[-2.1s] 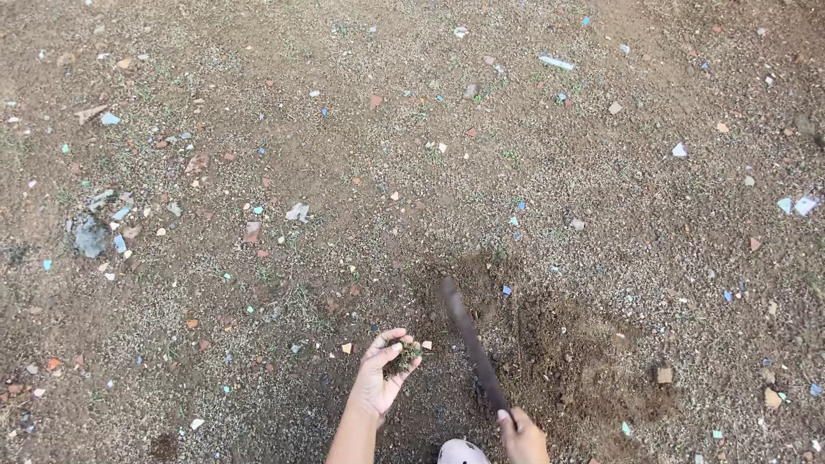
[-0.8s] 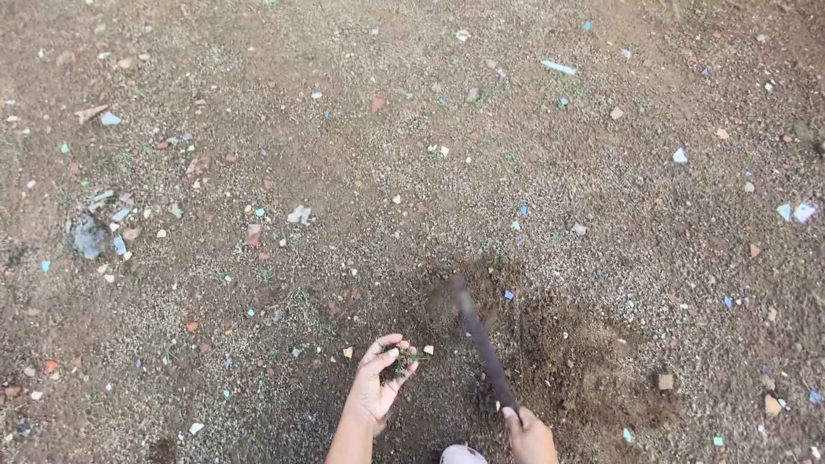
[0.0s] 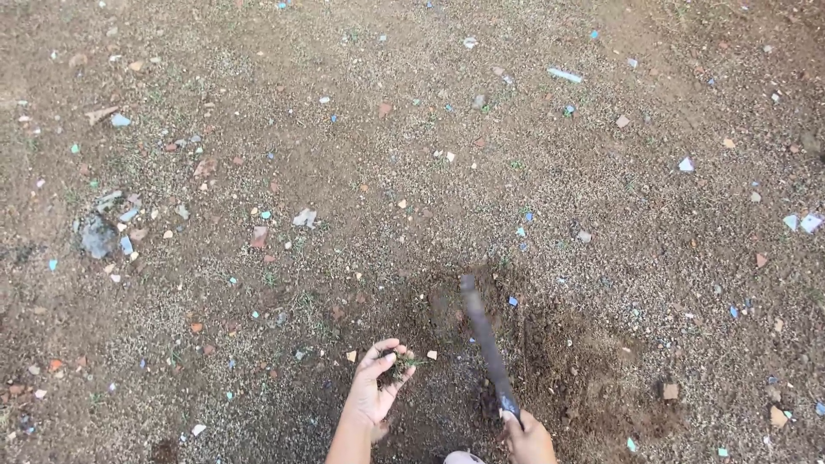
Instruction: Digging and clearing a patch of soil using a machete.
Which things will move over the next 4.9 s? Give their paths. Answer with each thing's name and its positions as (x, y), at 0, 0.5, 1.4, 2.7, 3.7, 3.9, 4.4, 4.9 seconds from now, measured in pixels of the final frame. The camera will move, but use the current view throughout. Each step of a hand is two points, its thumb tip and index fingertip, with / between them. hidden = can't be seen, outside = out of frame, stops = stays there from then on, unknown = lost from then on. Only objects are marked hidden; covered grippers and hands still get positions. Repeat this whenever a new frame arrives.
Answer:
machete with blue handle: (496, 365) (502, 362) (502, 359) (502, 359) (475, 357) (474, 351) (462, 355) (521, 359)
clump of weeds and grass: (396, 367) (393, 365) (397, 383) (417, 371) (440, 358) (447, 358) (446, 349) (428, 354)
left hand: (395, 356)/(395, 344) (389, 353)/(388, 343) (382, 362)/(398, 359) (405, 353)/(417, 347) (439, 342)/(442, 331) (446, 343)/(448, 332) (442, 335)/(446, 323) (423, 337)/(427, 327)
right hand: (504, 414)/(501, 421) (507, 406)/(505, 420) (426, 325)/(430, 325) (437, 364)/(438, 358) (497, 408)/(518, 399) (495, 415)/(514, 402) (481, 431)/(486, 413) (511, 404)/(511, 411)

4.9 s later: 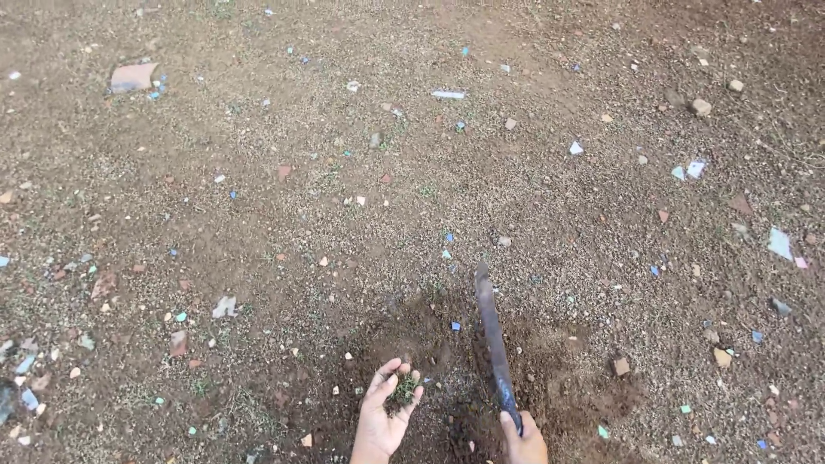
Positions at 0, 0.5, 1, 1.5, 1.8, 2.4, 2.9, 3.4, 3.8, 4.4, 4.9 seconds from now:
machete with blue handle: (500, 365) (478, 377) (478, 374) (502, 364) (482, 369) (481, 368) (478, 386) (486, 358) (480, 361) (494, 345) (499, 352)
left hand: (393, 376)/(396, 364) (403, 369)/(404, 359) (407, 366)/(408, 355) (410, 366)/(409, 356) (404, 367)/(404, 354) (408, 369)/(408, 356) (407, 370)/(406, 358) (412, 372)/(411, 359) stops
right hand: (503, 413)/(505, 420) (495, 427)/(504, 432) (496, 433)/(504, 434) (503, 415)/(510, 425) (499, 425)/(506, 429) (497, 416)/(502, 427) (491, 429)/(502, 435) (492, 393)/(499, 406) (492, 392)/(500, 402) (499, 385)/(506, 396) (502, 384)/(507, 397)

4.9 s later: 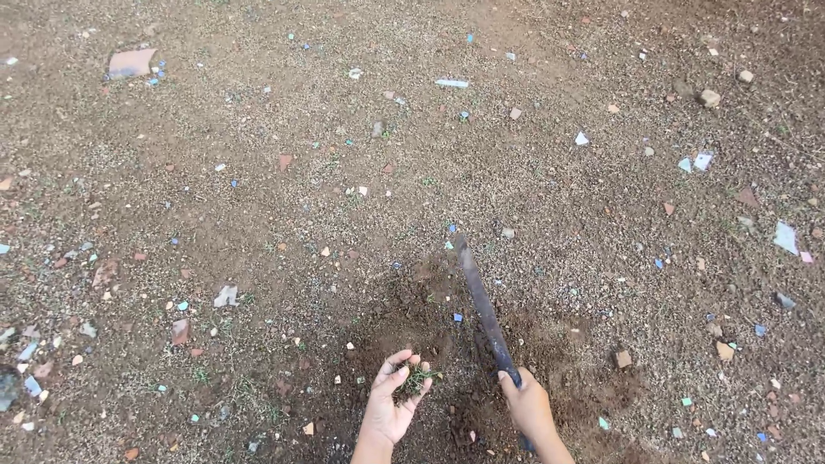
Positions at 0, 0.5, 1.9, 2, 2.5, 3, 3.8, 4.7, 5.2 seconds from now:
machete with blue handle: (498, 343) (479, 343) stops
clump of weeds and grass: (412, 380) (410, 371) (378, 363) (377, 365) (378, 368) (381, 366) (377, 342) (449, 347) outside
left hand: (410, 367)/(408, 355) (408, 357)/(406, 346) (376, 350)/(376, 339) (374, 353)/(374, 341) (374, 358)/(374, 346) (378, 354)/(378, 343) (367, 321)/(380, 312) (376, 322)/(441, 303) outside
right hand: (501, 374)/(506, 387) (482, 360)/(490, 352) (423, 287)/(424, 285) (419, 288)/(419, 284) (405, 288)/(404, 285) (426, 294)/(421, 289) (384, 339)/(375, 320) (497, 315)/(463, 288) outside

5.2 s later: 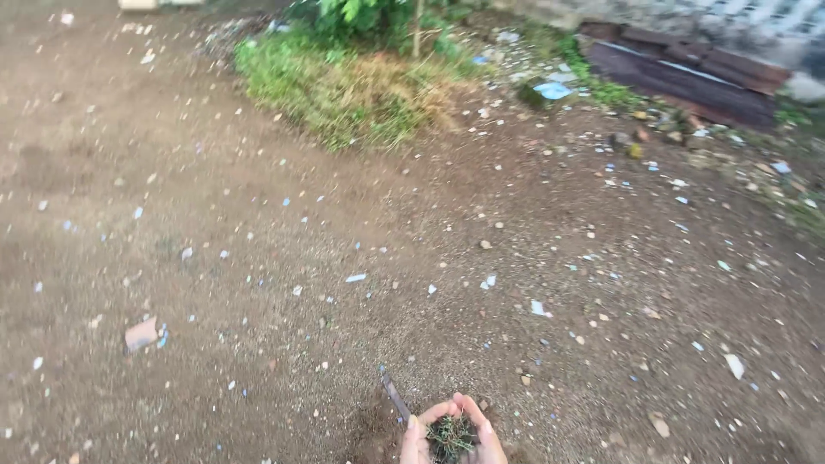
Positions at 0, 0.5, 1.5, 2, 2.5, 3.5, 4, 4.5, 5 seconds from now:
clump of weeds and grass: (450, 437) outside outside outside outside outside outside outside outside
left hand: (409, 417)/(446, 415) outside outside outside outside outside outside outside outside
right hand: (488, 420)/(463, 400) outside outside outside outside outside outside outside outside

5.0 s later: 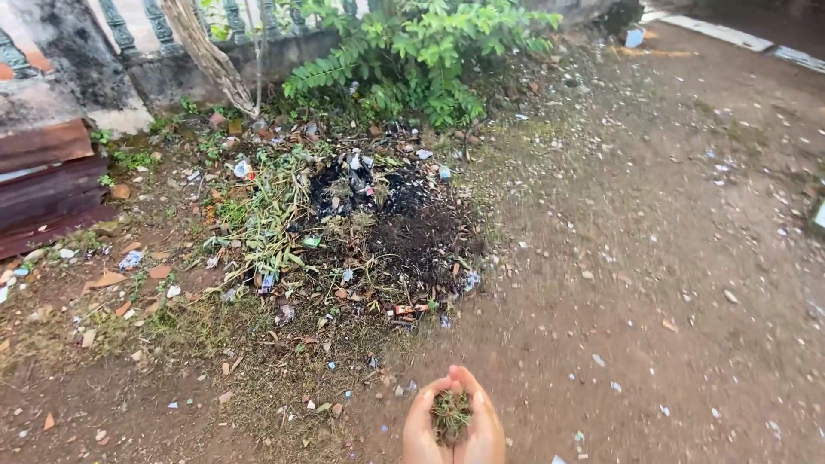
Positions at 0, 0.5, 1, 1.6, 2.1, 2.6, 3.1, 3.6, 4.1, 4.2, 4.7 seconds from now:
clump of weeds and grass: (451, 415) (449, 359) (441, 338) (396, 190) hidden hidden hidden hidden hidden hidden hidden
left hand: (427, 390)/(447, 382) (427, 347)/(441, 340) (427, 319)/(433, 309) (394, 233)/(397, 234) (399, 242)/(403, 237) (347, 300)/(358, 297) outside outside outside outside outside
right hand: (481, 390)/(461, 368) (475, 340)/(456, 327) (460, 323)/(446, 318) (434, 217)/(426, 219) (426, 234)/(424, 231) (368, 283)/(357, 262) outside outside outside outside outside

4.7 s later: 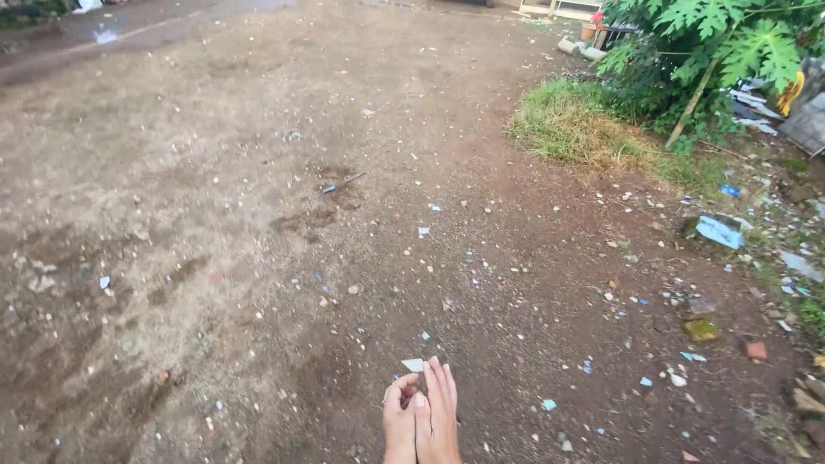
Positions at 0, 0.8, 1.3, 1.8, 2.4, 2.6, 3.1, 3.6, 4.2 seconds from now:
left hand: (419, 396)/(414, 379) (356, 273)/(363, 272) (320, 217)/(324, 218) (289, 163)/(298, 164) (280, 127)/(282, 123) (273, 113)/(274, 109) (256, 95)/(258, 92) (275, 92)/(278, 90) (295, 84)/(300, 83)
right hand: (423, 400)/(430, 367) (358, 263)/(362, 246) (317, 202)/(319, 190) (289, 151)/(294, 143) (275, 107)/(276, 101) (268, 91)/(267, 85) (247, 69)/(250, 65) (270, 67)/(273, 64) (290, 59)/(296, 55)

